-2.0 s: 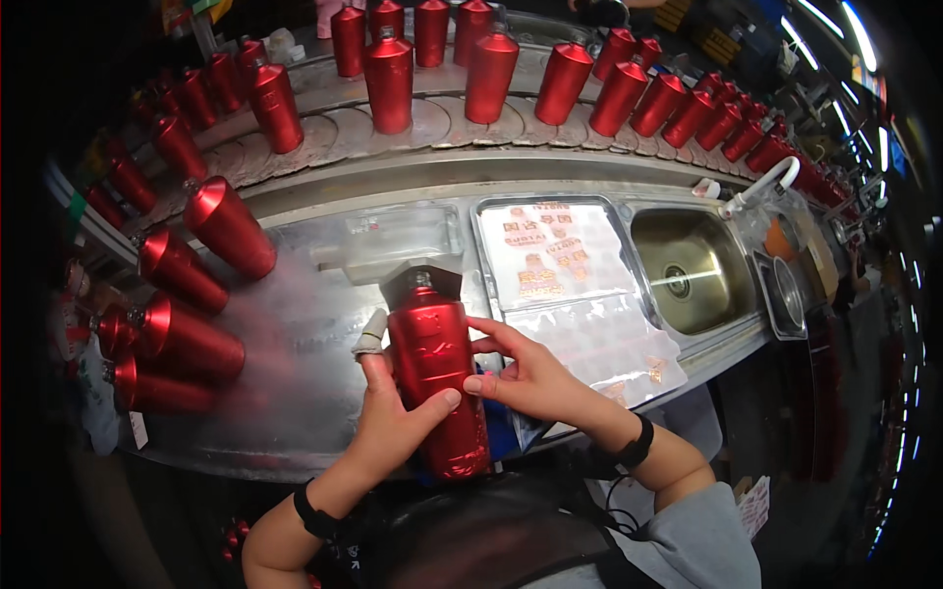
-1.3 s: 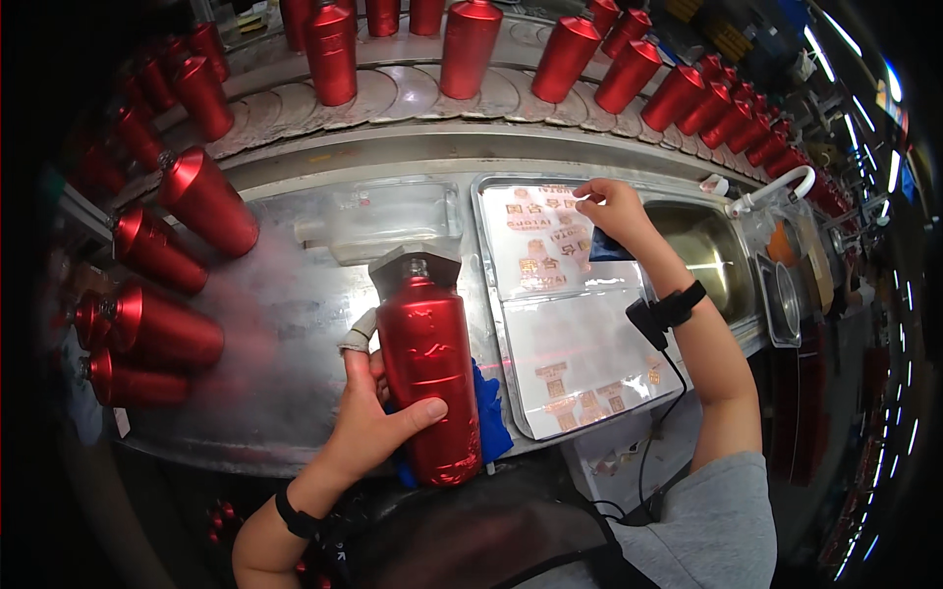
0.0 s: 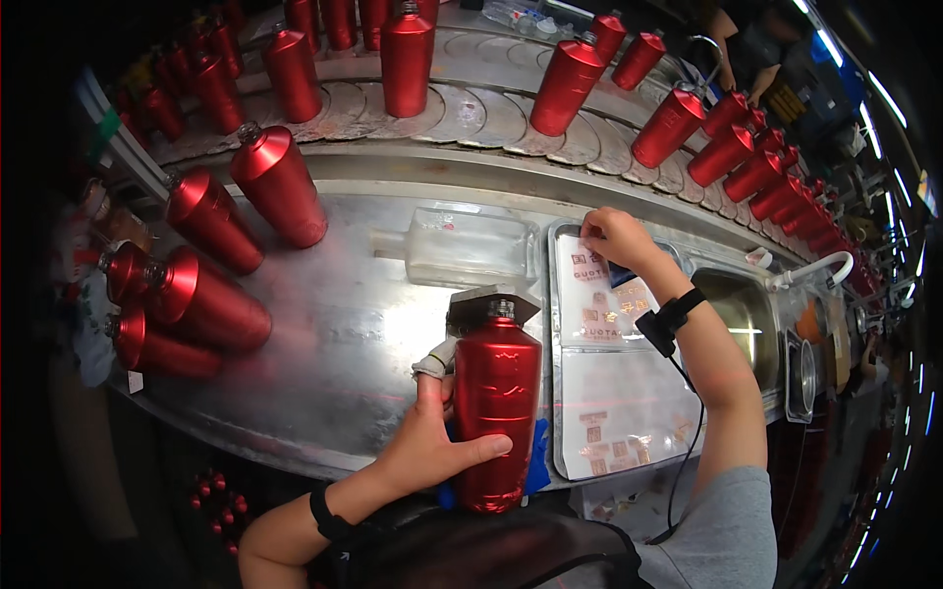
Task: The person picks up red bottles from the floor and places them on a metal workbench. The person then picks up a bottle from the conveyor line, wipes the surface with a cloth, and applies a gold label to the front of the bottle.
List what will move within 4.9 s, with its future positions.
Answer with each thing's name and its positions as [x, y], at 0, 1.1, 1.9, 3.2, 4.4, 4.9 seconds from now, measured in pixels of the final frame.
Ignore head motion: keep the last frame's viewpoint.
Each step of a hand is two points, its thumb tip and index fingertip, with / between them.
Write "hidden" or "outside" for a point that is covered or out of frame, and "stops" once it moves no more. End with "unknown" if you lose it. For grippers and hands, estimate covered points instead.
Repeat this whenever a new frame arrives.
red metallic bottle: [495, 408] [437, 387] [411, 368] [389, 353] [375, 341] [379, 341]
large gold lettered label: [588, 262] [409, 362] [376, 329] [350, 312] [328, 299] [335, 299]
blue cloth-covered squeegee: [623, 272] [534, 408] [467, 364] [430, 370] [409, 355] [414, 353]
left hand: [507, 442]/[460, 350] [405, 366]/[401, 304] [401, 359]/[390, 307] [373, 350]/[371, 301] [366, 350]/[363, 298] [369, 342]/[363, 294]
right hand: [590, 242]/[586, 234] [474, 350]/[466, 336] [430, 305]/[431, 295] [396, 306]/[422, 281] [378, 294]/[411, 276] [386, 288]/[415, 274]

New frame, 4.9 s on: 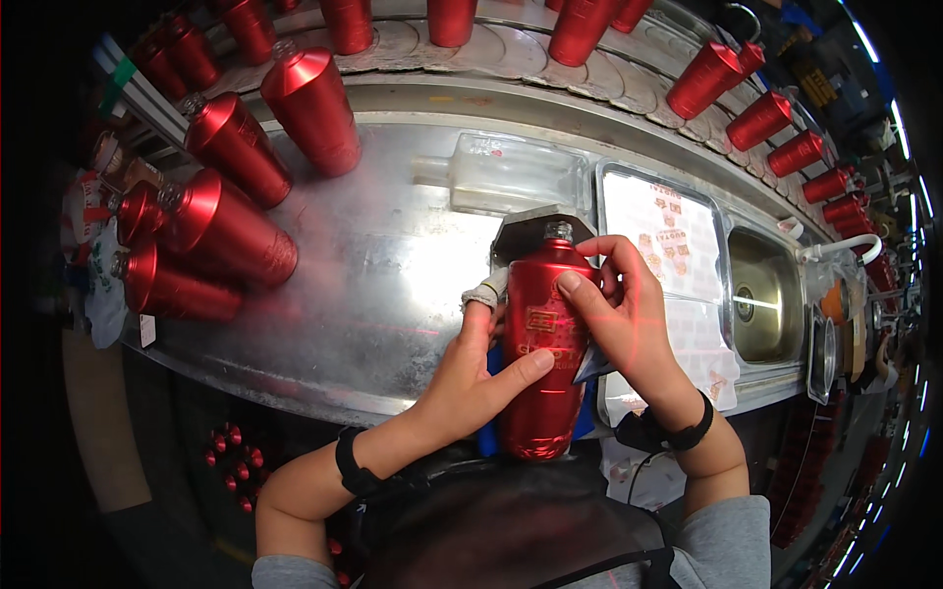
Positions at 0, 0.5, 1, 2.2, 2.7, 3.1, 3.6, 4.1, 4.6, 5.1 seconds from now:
large gold lettered label: [550, 322] [560, 323] [556, 324] [561, 325] [567, 324] [571, 325] [569, 327] [570, 333] [563, 332] [563, 328]
blue cloth-covered squeegee: [594, 362] [608, 364] [608, 416] [614, 419] [609, 413] [604, 410] [616, 391] [618, 390] [617, 384] [619, 374]
left hand: [550, 356]/[510, 280] [557, 363]/[519, 279] [555, 357]/[517, 281] [538, 349]/[510, 275] [536, 339]/[522, 280] [546, 349]/[523, 282] [544, 324]/[525, 276] [529, 300]/[528, 269] [540, 309]/[528, 271] [555, 299]/[528, 244]
right hand: [561, 282]/[584, 259] [578, 288]/[593, 260] [576, 353]/[598, 285] [582, 358]/[602, 284] [578, 350]/[601, 280] [575, 355]/[604, 277] [594, 326]/[600, 274] [598, 322]/[599, 274] [589, 318]/[596, 270] [581, 305]/[595, 254]

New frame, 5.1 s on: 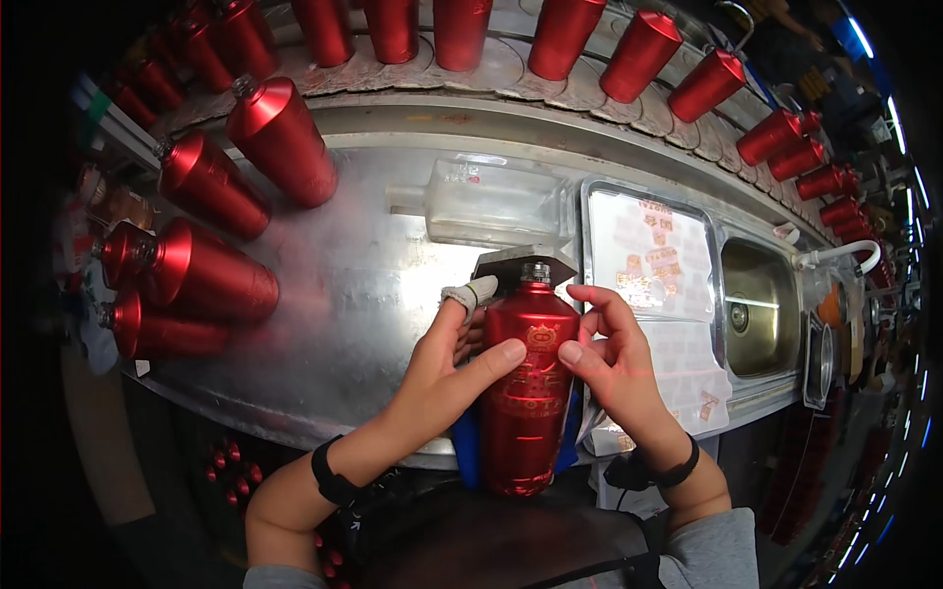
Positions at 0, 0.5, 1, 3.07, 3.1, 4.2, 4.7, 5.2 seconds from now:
red metallic bottle: [526, 387] [528, 388] [529, 390] [576, 397] [577, 398] [586, 404] stops
large gold lettered label: [533, 374] [533, 372] [534, 370] [591, 373] [593, 375] stops
blue cloth-covered squeegee: [592, 420] hidden hidden hidden hidden [635, 440] [640, 448] [638, 464]
left hand: [521, 350]/[497, 283] [530, 330]/[513, 282] [541, 327]/[527, 286] [581, 312]/[566, 282] [579, 317]/[563, 283] [593, 375]/[567, 328] [587, 384]/[565, 328] [578, 407]/[553, 339]
right hand: [552, 351]/[570, 291] [542, 341]/[556, 299] [548, 323]/[554, 299] [604, 350]/[607, 299] [602, 352]/[606, 300] [626, 369]/[617, 336] [627, 377]/[624, 336] [625, 398]/[620, 354]

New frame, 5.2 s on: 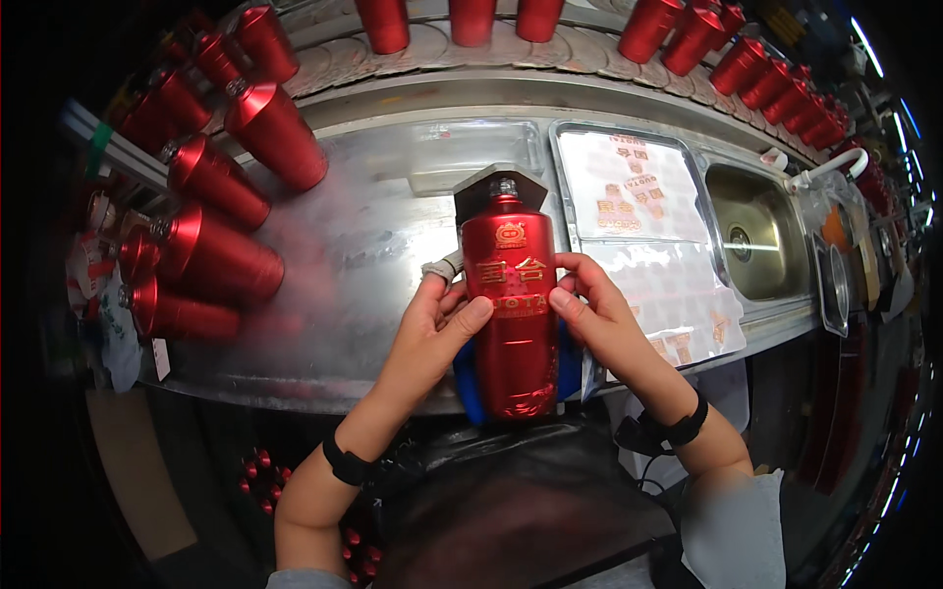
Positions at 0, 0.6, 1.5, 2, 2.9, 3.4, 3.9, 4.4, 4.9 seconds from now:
red metallic bottle: [511, 306] [517, 305] [529, 307] [535, 308] [530, 295] [509, 307] stops
blue cloth-covered squeegee: [589, 375] [591, 372] [610, 257] [571, 185] [564, 254] [560, 287] [614, 278] [592, 312] [602, 292]
left hand: [487, 298]/[470, 250] [464, 289]/[471, 255] [517, 309]/[483, 262] [520, 314]/[483, 270] [444, 302]/[454, 264] [492, 298]/[474, 248] [525, 313]/[527, 256] [529, 353]/[526, 308] [482, 352]/[473, 315]
right hand: [548, 294]/[547, 261] [544, 300]/[548, 261] [611, 236]/[598, 219] [545, 197]/[547, 163] [491, 387]/[477, 377] [554, 278]/[570, 264] [600, 254]/[617, 252] [582, 292]/[598, 280] [590, 280]/[608, 270]

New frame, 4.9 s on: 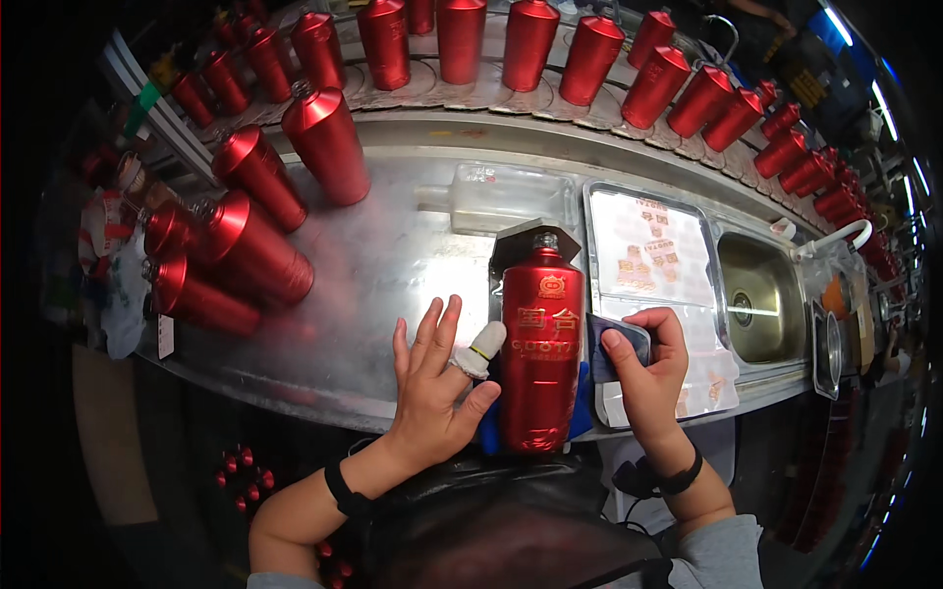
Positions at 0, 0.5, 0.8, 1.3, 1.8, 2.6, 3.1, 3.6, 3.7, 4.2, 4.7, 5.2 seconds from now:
red metallic bottle: [541, 349] [541, 349] [541, 349] [541, 349] [541, 349] [541, 349] [541, 349] [541, 349] [541, 349] [508, 330] [491, 328] [472, 323]
large gold lettered label: [547, 321] [547, 321] [547, 321] [547, 321] [547, 321] [547, 321] [547, 321] [547, 321] [547, 321] [488, 291] [473, 284] [465, 283]
blue cloth-covered squeegee: [617, 346] [607, 344] [603, 343] [605, 349] [600, 347] [587, 358] [583, 350] [577, 315] [561, 298] [480, 292] [448, 302] [402, 313]
left hand: [503, 388]/[497, 353] [518, 363]/[524, 326] [525, 370]/[526, 332] [525, 362]/[527, 332] [521, 344]/[529, 308] [504, 307]/[507, 285] [495, 320]/[503, 289] [489, 351]/[504, 319] [467, 347]/[480, 313] [456, 415]/[431, 306] [455, 435]/[413, 307] [441, 417]/[425, 334]
right hand: [608, 334]/[625, 327] [595, 338]/[615, 330] [593, 335]/[612, 329] [594, 340]/[612, 332] [587, 340]/[606, 333] [572, 353]/[591, 346] [573, 342]/[591, 337] [565, 310]/[581, 301] [545, 301]/[560, 289] [490, 314]/[474, 288] [461, 327]/[437, 299] [415, 342]/[396, 313]

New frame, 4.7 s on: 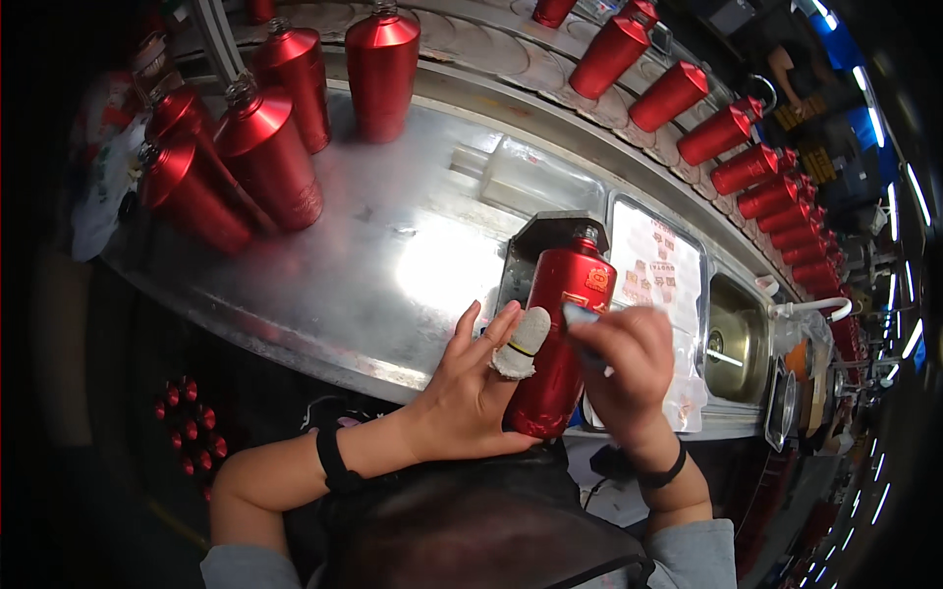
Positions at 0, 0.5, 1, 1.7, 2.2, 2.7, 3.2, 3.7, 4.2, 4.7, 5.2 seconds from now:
red metallic bottle: [561, 337] [547, 330] [526, 312] [535, 301] [547, 297] stops
large gold lettered label: [585, 308] [577, 305] [546, 285] [552, 276] [564, 272] stops
blue cloth-covered squeegee: [584, 331] [533, 330] [564, 327] [589, 313] [593, 322] [569, 330] [627, 402] [648, 378] [643, 367] [645, 373] [625, 390]
small gold label: [677, 407] [677, 407] [677, 407] [677, 407] [677, 407] [677, 407] [652, 377] [626, 348] [628, 342] [628, 346] [593, 349]
left hand: [535, 439]/[546, 326] [521, 421]/[527, 343] [494, 391]/[511, 288] [516, 366]/[542, 281] [522, 349]/[537, 311] [478, 343]/[487, 300] [457, 328]/[461, 281] [453, 329]/[455, 285] [454, 329]/[455, 291] [450, 328]/[453, 299] unknown
right hand: [583, 352]/[584, 330] [539, 359]/[533, 332] [556, 355]/[558, 328] [586, 295]/[594, 299] [586, 308]/[596, 306] [568, 322]/[578, 317] [620, 366]/[631, 370] [632, 354]/[649, 351] [644, 341]/[641, 329] [643, 345]/[640, 333] [621, 358]/[615, 341]

